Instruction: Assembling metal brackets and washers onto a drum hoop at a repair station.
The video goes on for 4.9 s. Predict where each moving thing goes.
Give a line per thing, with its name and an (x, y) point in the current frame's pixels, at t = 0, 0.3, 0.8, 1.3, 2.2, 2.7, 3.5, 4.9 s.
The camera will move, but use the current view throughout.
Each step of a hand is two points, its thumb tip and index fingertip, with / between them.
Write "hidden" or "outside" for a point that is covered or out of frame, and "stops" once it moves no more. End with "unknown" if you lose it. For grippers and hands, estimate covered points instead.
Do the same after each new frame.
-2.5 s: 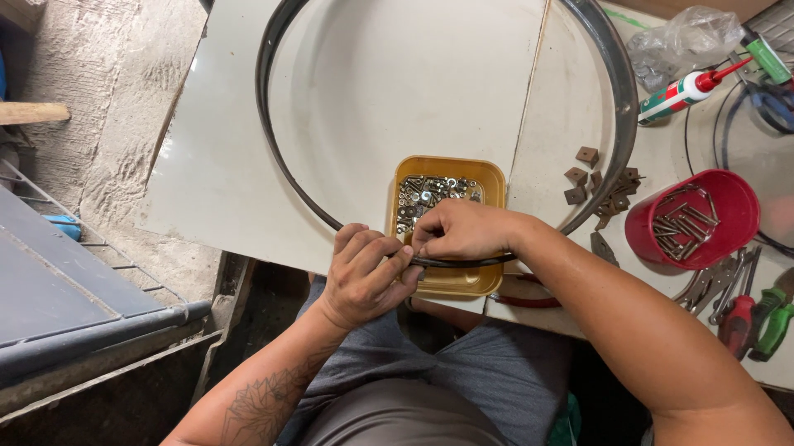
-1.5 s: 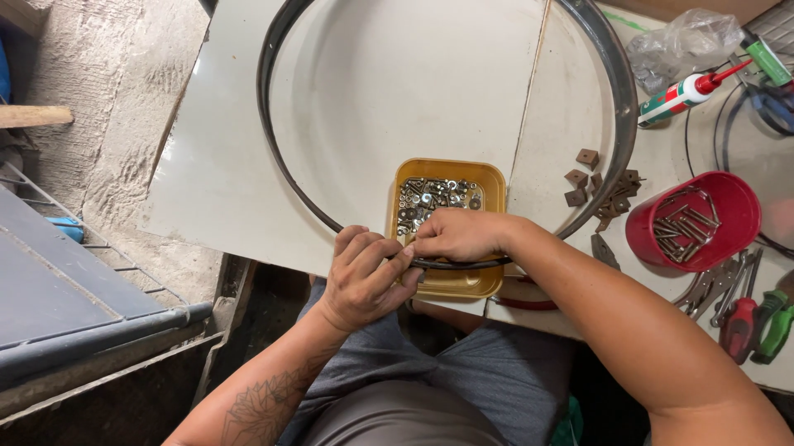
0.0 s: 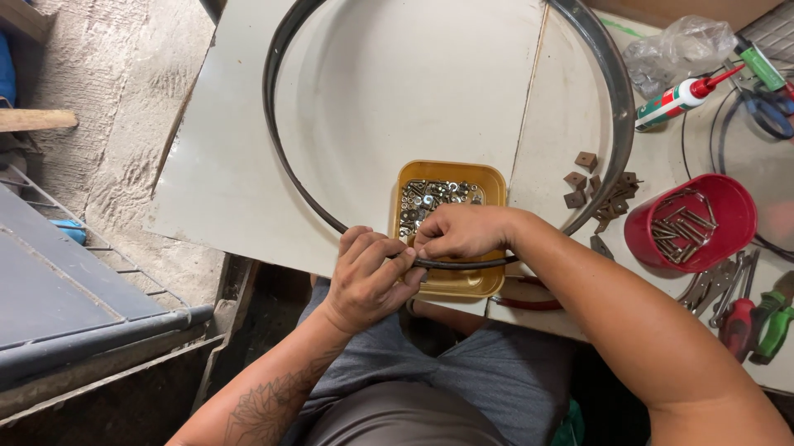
black metal drum hoop: (448, 109) (448, 109) (448, 111) (458, 117) (448, 127) (442, 123) (442, 123) (453, 119)
rusty metal angle bracket: hidden hidden (423, 273) (423, 280) (502, 281) (499, 280) (499, 280) (587, 224)
left hand: (420, 260)/(412, 257) (419, 260)/(413, 258) (421, 263)/(413, 258) (375, 248)/(378, 231) (437, 280)/(434, 272) (434, 217)/(432, 214) (399, 185)/(394, 174) (415, 221)/(419, 225)
right hand: (421, 254)/(429, 261) (420, 255)/(431, 263) (418, 257)/(429, 264) (520, 252)/(506, 238) (579, 222)/(590, 208) (535, 226)/(528, 214) (537, 200)/(531, 187) (475, 300)/(483, 291)

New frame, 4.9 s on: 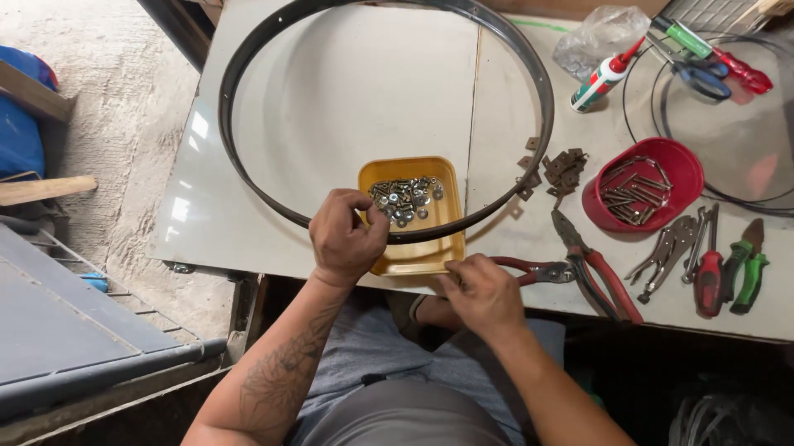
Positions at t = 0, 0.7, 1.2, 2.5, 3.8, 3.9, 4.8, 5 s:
yellow tray of washers and screws: (412, 216) (398, 206) stops
rusty metal angle bracket: hidden hidden (529, 191) (467, 237) (435, 255) (439, 254) (390, 264) (393, 255)
small silver screw: hidden hidden hidden (452, 231) (430, 246) (424, 251) (390, 259) (390, 248)
left hand: (365, 207)/(366, 209) (360, 216)/(363, 217) (346, 223)/(348, 225) (459, 249)/(462, 239) (435, 253)/(439, 267) (422, 251)/(428, 257) (386, 261)/(384, 259) (387, 256)/(384, 251)
right hand: (442, 279)/(449, 271) (536, 200)/(538, 191) (526, 206)/(530, 180) (480, 239)/(462, 222) (444, 242)/(441, 231) (445, 242)/(442, 232) (440, 232)/(429, 222) (433, 235)/(421, 224)

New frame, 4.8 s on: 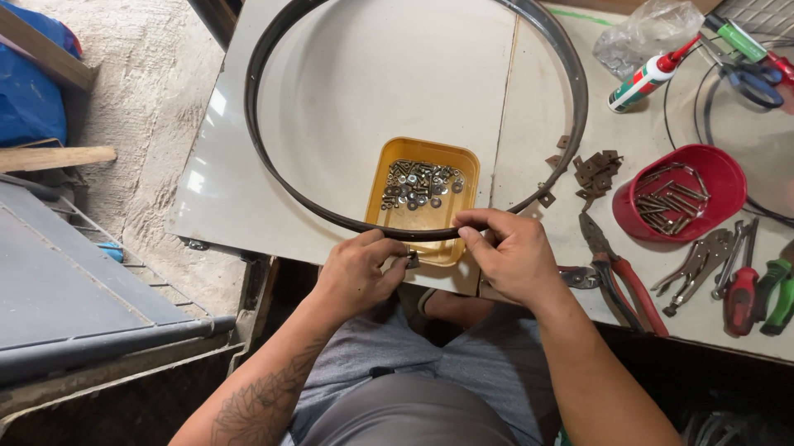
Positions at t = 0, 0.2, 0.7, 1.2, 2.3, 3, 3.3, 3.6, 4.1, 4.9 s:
black metal drum hoop: (416, 109) (416, 107) (414, 106) (407, 99) stops
rusty metal angle bracket: (546, 198) (546, 198) (543, 197) (540, 190) (536, 188) (538, 187) (538, 188) (536, 187) stops
rusty metal angle bracket: (411, 259) (414, 250) (405, 247) stops
small silver washer: hidden hidden hidden (440, 188) (404, 227) hidden hidden hidden hidden hidden
left hand: (407, 256)/(404, 254) (407, 250)/(404, 245) (407, 234)/(399, 229) (408, 238)/(407, 241) (409, 236)/(406, 239) (407, 236)/(405, 239) (399, 231)/(400, 233) stops
right hand: (466, 230)/(455, 219) (458, 233)/(446, 220) (456, 231)/(445, 222) (449, 183)/(439, 177) (413, 228)/(408, 226) (425, 223)/(410, 229) (431, 213)/(408, 223) (411, 178)/(404, 176) (397, 175)/(407, 183) (393, 178)/(405, 181)

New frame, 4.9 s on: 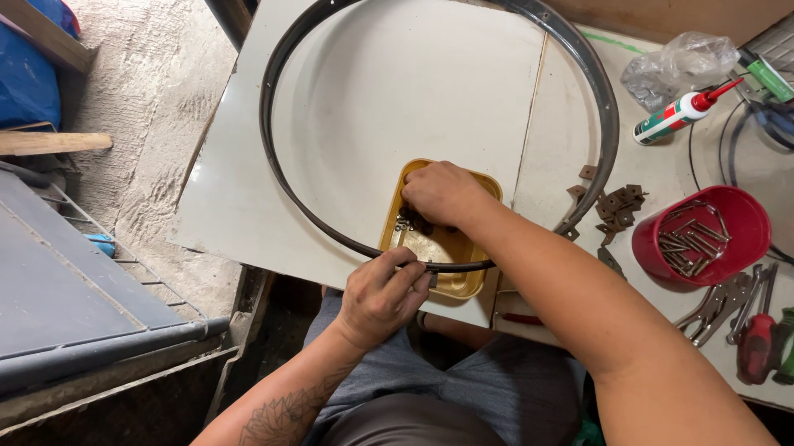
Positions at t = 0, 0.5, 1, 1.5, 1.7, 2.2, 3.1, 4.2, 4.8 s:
left hand: (422, 265)/(423, 268) (427, 265)/(426, 266) (433, 267)/(431, 272) (443, 276)/(439, 278) (443, 275)/(438, 279) (443, 276)/(441, 276) (442, 275)/(438, 278) (419, 272)/(425, 260) (438, 271)/(428, 259)
right hand: (412, 198)/(423, 201) (432, 239)/(436, 237) (435, 255)/(426, 249) (435, 257)/(423, 253) (434, 258)/(425, 253) (432, 253)/(437, 261) (427, 237)/(442, 260) (433, 255)/(430, 257) (432, 256)/(435, 263)

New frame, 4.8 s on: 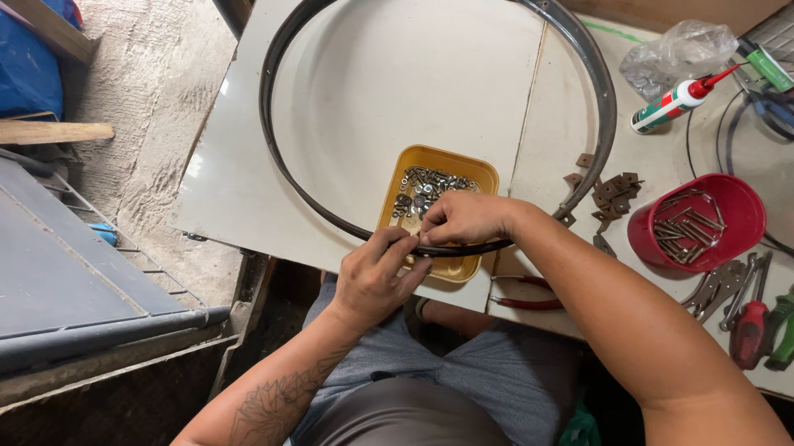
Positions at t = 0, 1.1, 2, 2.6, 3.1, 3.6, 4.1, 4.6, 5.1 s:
left hand: (429, 252)/(418, 240) (427, 251)/(416, 241) (427, 250)/(415, 240) (427, 252)/(414, 243) (428, 252)/(414, 243) (426, 252)/(414, 243) (427, 252)/(413, 245) (430, 259)/(415, 241) (386, 240)/(379, 228)
right hand: (423, 239)/(427, 247) (421, 238)/(428, 248) (422, 242)/(418, 245) (425, 245)/(421, 247) (421, 241)/(429, 249) (420, 242)/(431, 246) (421, 241)/(427, 246) (430, 224)/(442, 225) (618, 242)/(619, 239)

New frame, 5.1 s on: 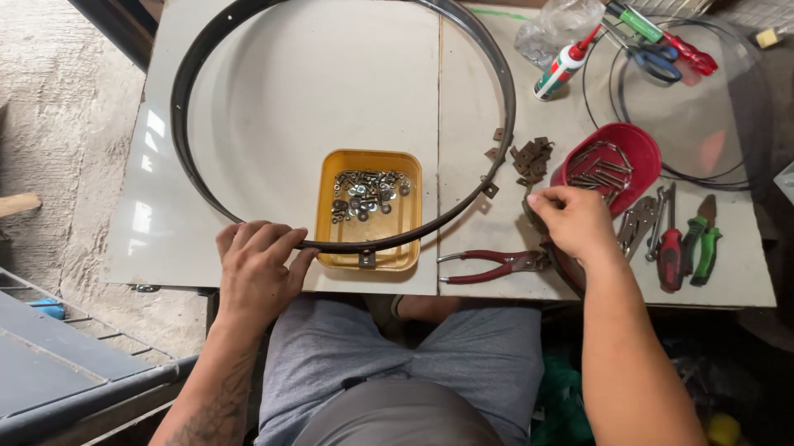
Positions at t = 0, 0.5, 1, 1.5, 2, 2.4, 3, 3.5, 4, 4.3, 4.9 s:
black metal drum hoop: (342, 116) (349, 124) (327, 120) (327, 120) (327, 120) (327, 120) (341, 117) (349, 120) (339, 121) (343, 119) (336, 119)
yellow tray of washers and screws: (368, 211) (368, 211) (368, 211) (368, 211) (368, 211) (368, 211) (368, 211) (368, 211) (356, 216) stops
rusty metal angle bracket: (490, 190) (496, 162) (501, 136) (501, 136) (501, 136) (501, 136) (506, 115) (510, 103) (500, 106) (505, 101) hidden
rusty metal angle bracket: (367, 260) (409, 258) (427, 240) (427, 240) (427, 240) (427, 240) (445, 222) (479, 205) (466, 208) stops
rusty metal angle bracket: (493, 154) (493, 154) (493, 154) (493, 154) (494, 155) (514, 181) (479, 207) hidden hidden hidden (395, 263)
left hand: (314, 245)/(304, 235) (358, 255)/(342, 248) (369, 214)/(362, 212) (374, 196)/(369, 206) (370, 191)/(367, 201) (364, 174)/(358, 178) (286, 239)/(279, 239) (302, 229)/(298, 228) (297, 250)/(296, 240) (306, 233)/(307, 225) (324, 259)/(330, 256)
right hand: (532, 201)/(535, 198) (494, 181)/(494, 191) (502, 166)/(508, 157) (536, 160)/(536, 152) (494, 163)/(500, 158) (519, 187)/(514, 179) (493, 195)/(484, 196) (445, 283)/(433, 275) (394, 300)/(388, 291) (391, 299)/(385, 288) (409, 269)/(393, 255)

